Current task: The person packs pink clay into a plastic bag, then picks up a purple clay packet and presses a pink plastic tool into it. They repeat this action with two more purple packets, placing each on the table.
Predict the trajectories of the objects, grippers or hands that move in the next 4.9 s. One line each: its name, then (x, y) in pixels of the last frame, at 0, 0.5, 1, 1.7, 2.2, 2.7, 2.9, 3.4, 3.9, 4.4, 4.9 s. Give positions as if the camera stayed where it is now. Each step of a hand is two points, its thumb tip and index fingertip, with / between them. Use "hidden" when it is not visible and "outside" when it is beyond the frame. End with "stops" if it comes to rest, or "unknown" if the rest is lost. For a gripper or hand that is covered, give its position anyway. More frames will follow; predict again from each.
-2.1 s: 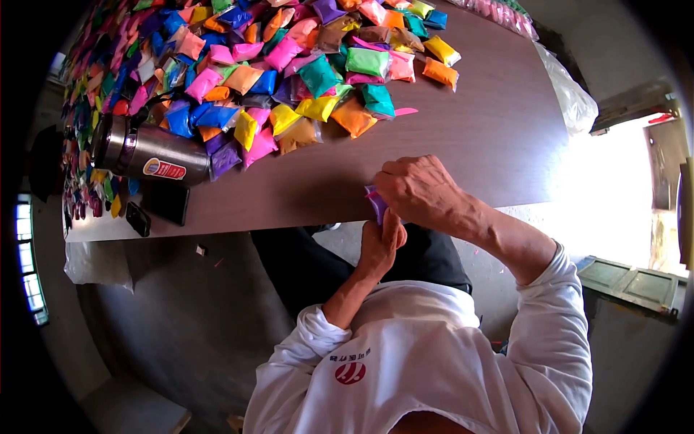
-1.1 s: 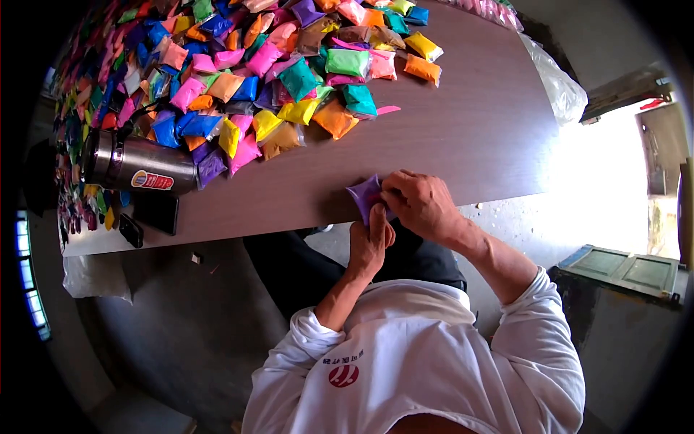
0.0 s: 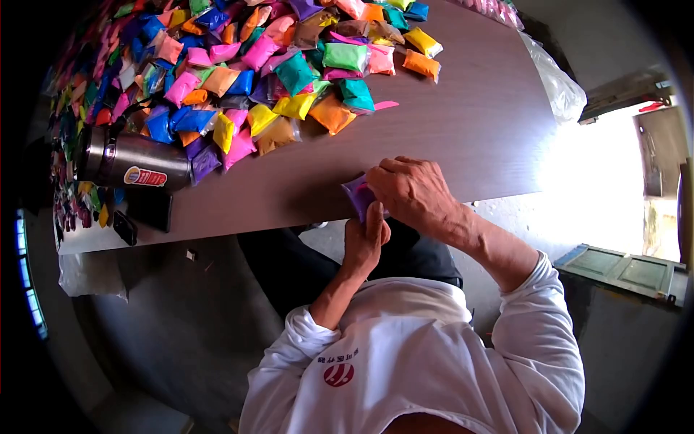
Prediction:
pink plastic clay tool: (364, 187) (384, 176) (369, 180) (366, 192) (350, 175) (356, 197) (353, 191) (343, 175) (368, 188) (390, 159) (410, 132)
right hand: (380, 189)/(384, 184) (395, 178)/(397, 173) (383, 189)/(387, 182) (382, 201)/(383, 191) (368, 173)/(368, 168) (371, 196)/(375, 192) (365, 194)/(367, 190) (356, 174)/(358, 169) (386, 190)/(388, 183) (370, 188)/(374, 181) (419, 137)/(415, 134)

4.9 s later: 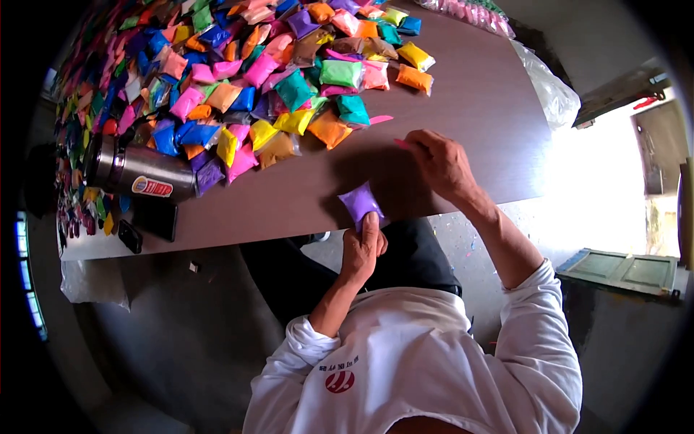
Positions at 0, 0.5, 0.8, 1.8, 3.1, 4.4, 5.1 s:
light purple clay packet: (361, 205) (351, 215) (356, 212) (310, 183) (305, 181) stops
pink plastic clay tool: (403, 144) (414, 111) (424, 118) stops
dark purple clay packet: (209, 176) (209, 176) (209, 176) (209, 176) hidden (437, 157) (425, 153)
small purple clay packet: (200, 162) (200, 162) (200, 162) (200, 162) hidden (465, 158) (475, 124)
left hand: (373, 214)/(373, 246) (354, 221)/(351, 260) (364, 220)/(362, 254) (275, 239)/(283, 275) (301, 235)/(302, 258) (329, 231)/(327, 243) (347, 239)/(341, 258)
right hand: (412, 149)/(409, 146) (423, 100)/(425, 94) (373, 209)/(370, 187) (316, 187)/(331, 182) (198, 175)/(198, 157) (454, 146)/(448, 140) (450, 143)/(446, 124)

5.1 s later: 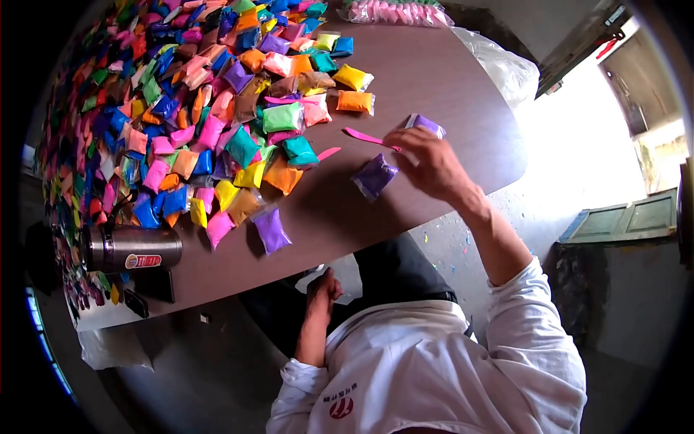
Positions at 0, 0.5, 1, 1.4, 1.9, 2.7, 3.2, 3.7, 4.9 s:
dark purple clay packet: (374, 177) (384, 209) (368, 257) (367, 260) (362, 257) (371, 261) (371, 260) (374, 261) (367, 262)
left hand: (329, 270)/(328, 289) (348, 273)/(349, 293) (374, 274)/(381, 274) (367, 272)/(380, 280) (360, 271)/(368, 286) (375, 279)/(379, 293) (375, 277)/(379, 293) (384, 277)/(379, 288) (370, 279)/(378, 293)
right hand: (397, 160)/(388, 142) (380, 218)/(382, 199) (375, 254)/(364, 255) (375, 264)/(368, 266) (370, 259)/(367, 269) (371, 265)/(367, 269) (372, 264)/(368, 271) (359, 308)/(364, 291) (372, 270)/(368, 275)

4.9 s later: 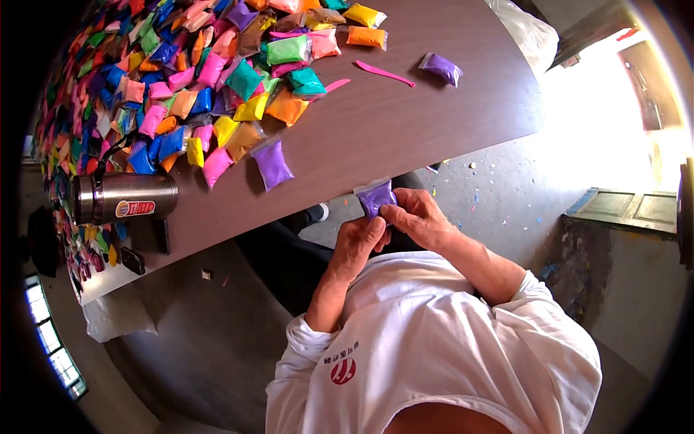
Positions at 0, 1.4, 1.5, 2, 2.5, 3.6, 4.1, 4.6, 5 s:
left hand: (379, 219)/(387, 237) (388, 221)/(389, 245) (387, 220)/(387, 246) (378, 217)/(380, 246) (375, 216)/(377, 245) (371, 214)/(371, 245) (361, 208)/(374, 226) (366, 210)/(371, 234) (365, 217)/(375, 235)
right hand: (382, 208)/(377, 215) (383, 199)/(376, 213) (387, 194)/(378, 212) (400, 185)/(390, 219) (389, 205)/(382, 233) (380, 193)/(381, 209) (382, 182)/(377, 212) (379, 210)/(378, 237) (385, 207)/(380, 228)

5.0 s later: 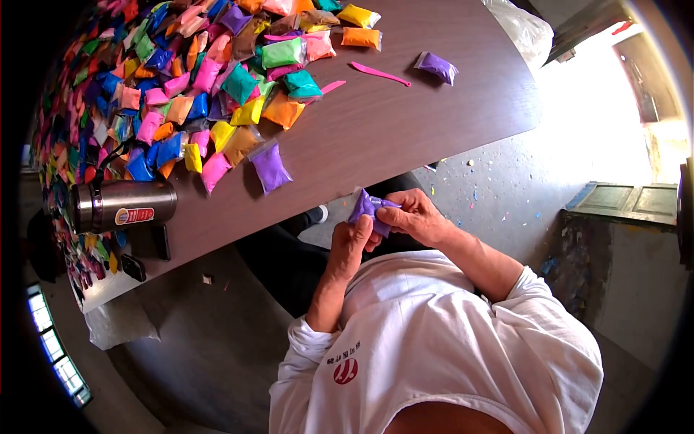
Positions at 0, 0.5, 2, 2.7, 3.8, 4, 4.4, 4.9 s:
dark purple clay packet: (373, 213) (382, 219) (315, 153) (303, 155) stops
left hand: (364, 218)/(374, 235) (364, 214)/(371, 243) (365, 217)/(357, 243) (336, 212)/(337, 233) (330, 206)/(333, 227) (331, 205)/(333, 225) (335, 207)/(335, 224) (336, 210)/(338, 231)
right hand: (383, 207)/(379, 229) (380, 212)/(380, 226) (317, 153)/(330, 142) (313, 144)/(312, 130) (282, 200)/(267, 171) (279, 202)/(263, 176) (288, 239)/(279, 223) (441, 74)/(449, 57)

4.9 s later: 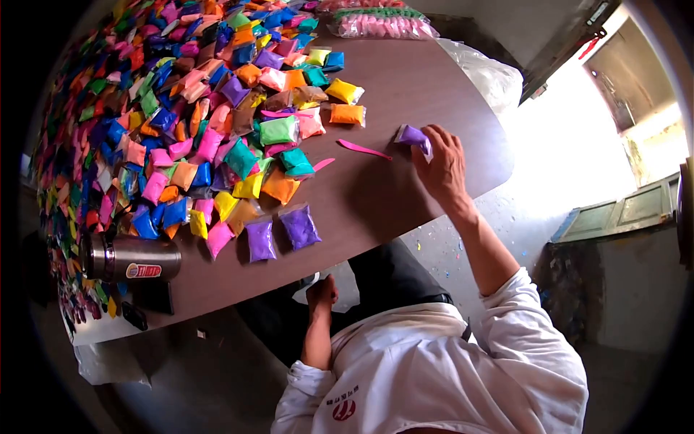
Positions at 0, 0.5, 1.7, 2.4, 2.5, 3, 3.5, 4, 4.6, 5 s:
dark purple clay packet: (299, 227) (299, 227) (298, 230) (261, 181) stops
small purple clay packet: (414, 139) (405, 190) (355, 285) (351, 285) (349, 288) (363, 300) (346, 279) (341, 276) (352, 273) (360, 268)
left hand: (330, 273)/(332, 292) (337, 274)/(338, 290) (346, 289)/(353, 305) (339, 291)/(349, 306) (338, 292)/(348, 307) (355, 303)/(360, 320) (340, 296)/(346, 311) (354, 292)/(361, 296) (337, 293)/(359, 303) (359, 283)/(367, 299)
right hand: (418, 147)/(424, 130) (413, 185)/(397, 180) (310, 251)/(300, 224) (304, 208)/(306, 200) (321, 252)/(335, 247) (351, 306)/(359, 302) (353, 284)/(349, 282) (355, 283)/(348, 278) (372, 273)/(358, 270) (360, 266)/(355, 264)

